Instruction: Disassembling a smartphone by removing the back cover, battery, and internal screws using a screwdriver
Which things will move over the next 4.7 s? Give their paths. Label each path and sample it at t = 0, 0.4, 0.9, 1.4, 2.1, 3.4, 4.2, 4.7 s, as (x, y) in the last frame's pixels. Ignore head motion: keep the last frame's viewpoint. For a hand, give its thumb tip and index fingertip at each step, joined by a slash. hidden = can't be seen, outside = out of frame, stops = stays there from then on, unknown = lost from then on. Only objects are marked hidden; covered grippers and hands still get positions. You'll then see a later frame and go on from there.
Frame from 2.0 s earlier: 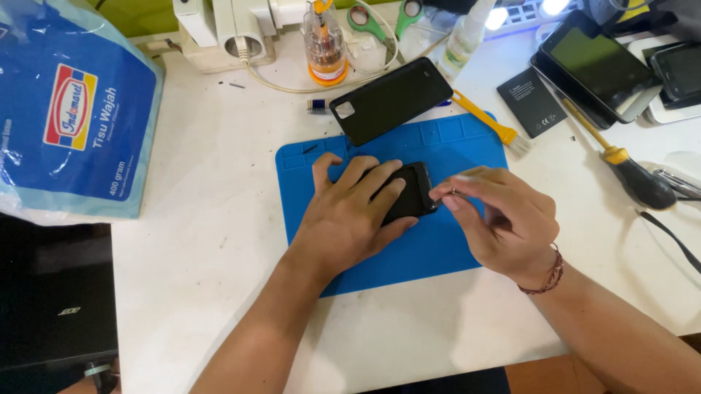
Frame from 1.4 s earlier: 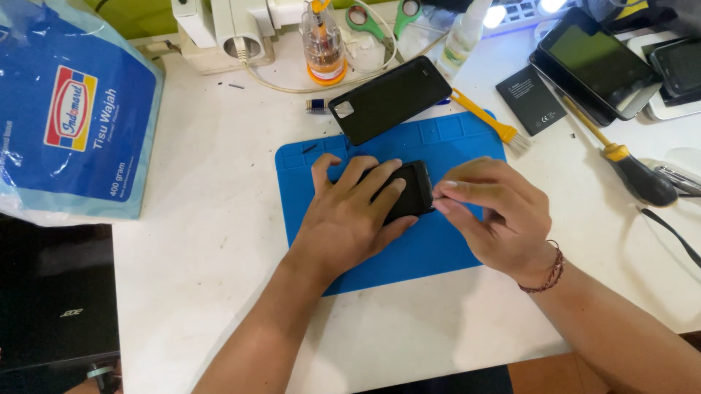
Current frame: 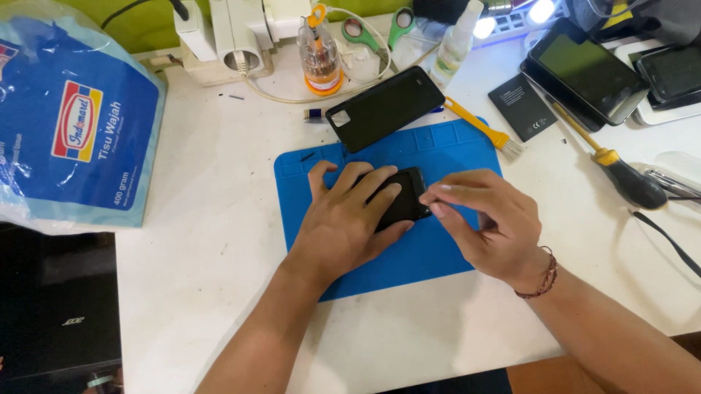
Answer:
right hand: (436, 204)/(436, 193) (435, 204)/(436, 202) (445, 200)/(447, 182) (440, 203)/(442, 200) (439, 210)/(436, 202) (434, 212)/(437, 204) (449, 200)/(454, 192) (436, 205)/(444, 199)

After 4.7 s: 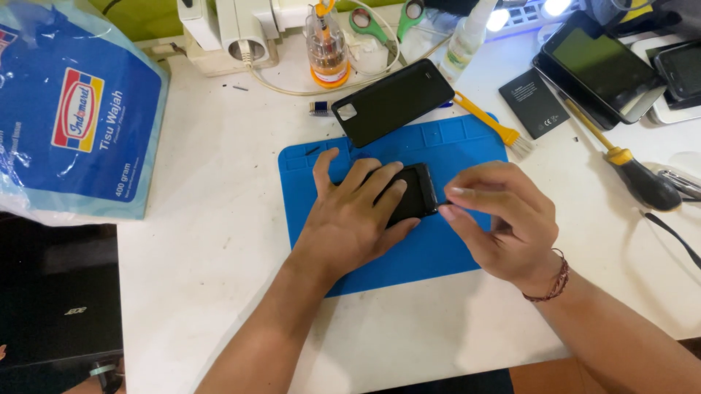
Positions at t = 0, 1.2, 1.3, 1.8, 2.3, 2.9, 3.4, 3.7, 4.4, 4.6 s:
right hand: (445, 204)/(453, 198) (453, 202)/(461, 191) (457, 202)/(451, 192) (443, 202)/(449, 195) (450, 200)/(457, 181) (440, 207)/(451, 199) (447, 201)/(452, 190) (446, 203)/(455, 188) (450, 200)/(460, 186) (441, 210)/(449, 199)

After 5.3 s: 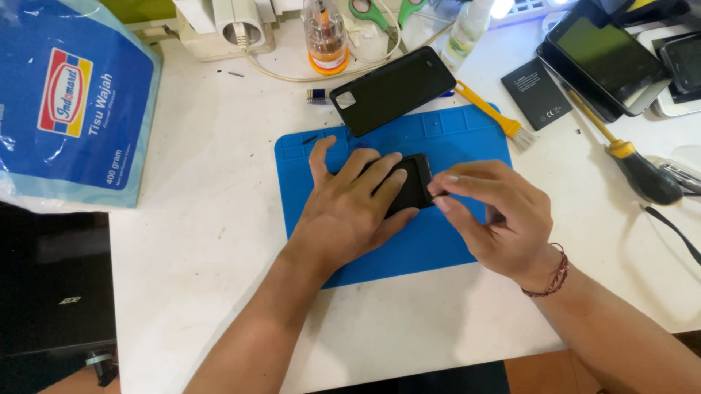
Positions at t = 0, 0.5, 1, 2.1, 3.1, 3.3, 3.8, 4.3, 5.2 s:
small metal precision screwdriver: (442, 196) (449, 188) (447, 190) (455, 186) (452, 193) (451, 193) (450, 193) (455, 194) (449, 194)
left hand: (416, 204)/(401, 175) (416, 206)/(400, 177) (417, 205)/(402, 175) (417, 206)/(401, 175) (418, 205)/(401, 175) (416, 206)/(400, 177) (417, 207)/(401, 176) (418, 205)/(401, 175) (419, 196)/(420, 183)
right hand: (442, 201)/(445, 186) (449, 189)/(455, 173) (451, 193)/(448, 177) (456, 187)/(465, 167) (456, 193)/(460, 182) (457, 192)/(461, 182) (454, 192)/(463, 183) (446, 192)/(467, 184) (448, 194)/(451, 183)

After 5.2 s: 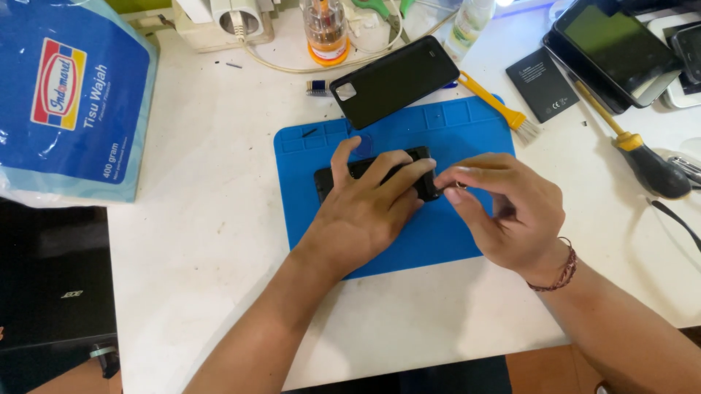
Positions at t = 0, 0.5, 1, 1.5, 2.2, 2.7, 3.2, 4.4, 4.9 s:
small metal precision screwdriver: (452, 187) (457, 181) (448, 184) (448, 187) (469, 175) (463, 179) stops
left hand: (422, 190)/(423, 176) (421, 194)/(406, 194) (417, 191)/(411, 187) (419, 193)/(406, 195) (419, 194)/(413, 194) (419, 192)/(412, 195) (418, 194)/(414, 194) (421, 187)/(425, 178) (424, 193)/(423, 184)
right hand: (451, 187)/(455, 176) (452, 183)/(465, 162) (452, 185)/(453, 174) (456, 183)/(458, 177) (487, 159)/(491, 149) (475, 170)/(484, 163) (465, 175)/(468, 167) (460, 175)/(465, 166) (473, 173)/(469, 156)

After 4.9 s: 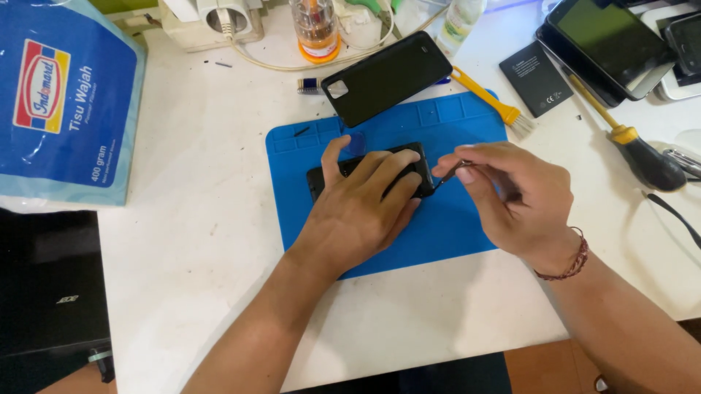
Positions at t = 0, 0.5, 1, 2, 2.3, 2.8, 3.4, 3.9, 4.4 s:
small metal precision screwdriver: (450, 174) (450, 176) (457, 171) (485, 145) (482, 136) (484, 135) (486, 130) (461, 133) (452, 137)
left hand: (416, 191)/(416, 182) (415, 191)/(410, 186) (416, 192)/(411, 189) (412, 181)/(414, 190) (418, 170)/(418, 174) (425, 116)/(445, 103) (423, 205)/(406, 138) (420, 198)/(405, 147) (421, 198)/(406, 148)
right hand: (465, 170)/(460, 153) (455, 171)/(459, 159) (470, 163)/(474, 151) (512, 124)/(527, 106) (507, 109)/(514, 90) (506, 105)/(514, 91) (518, 95)/(514, 96) (483, 109)/(472, 112) (459, 122)/(455, 128)

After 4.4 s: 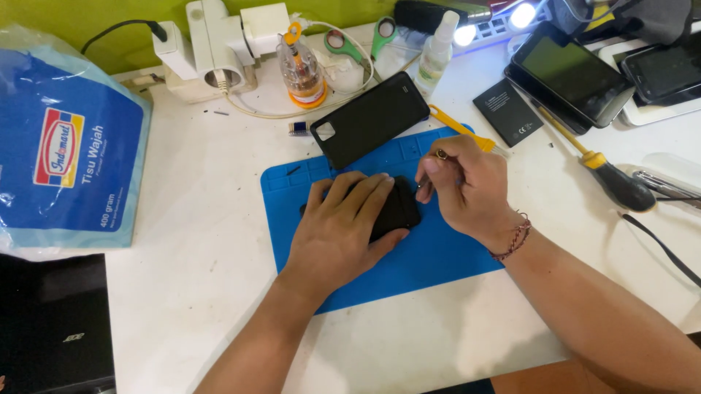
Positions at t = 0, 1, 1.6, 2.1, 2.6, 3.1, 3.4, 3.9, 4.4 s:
small metal precision screwdriver: (428, 173) (431, 184) (416, 184) (412, 184) (417, 183) (422, 182) (415, 185) (418, 178) (424, 174)
right hand: (433, 160)/(431, 164) (418, 179)/(427, 161) (414, 189)/(419, 174) (414, 181)/(410, 169) (423, 172)/(421, 163) (427, 170)/(436, 155) (414, 176)/(423, 168) (428, 170)/(424, 152) (439, 163)/(444, 150)

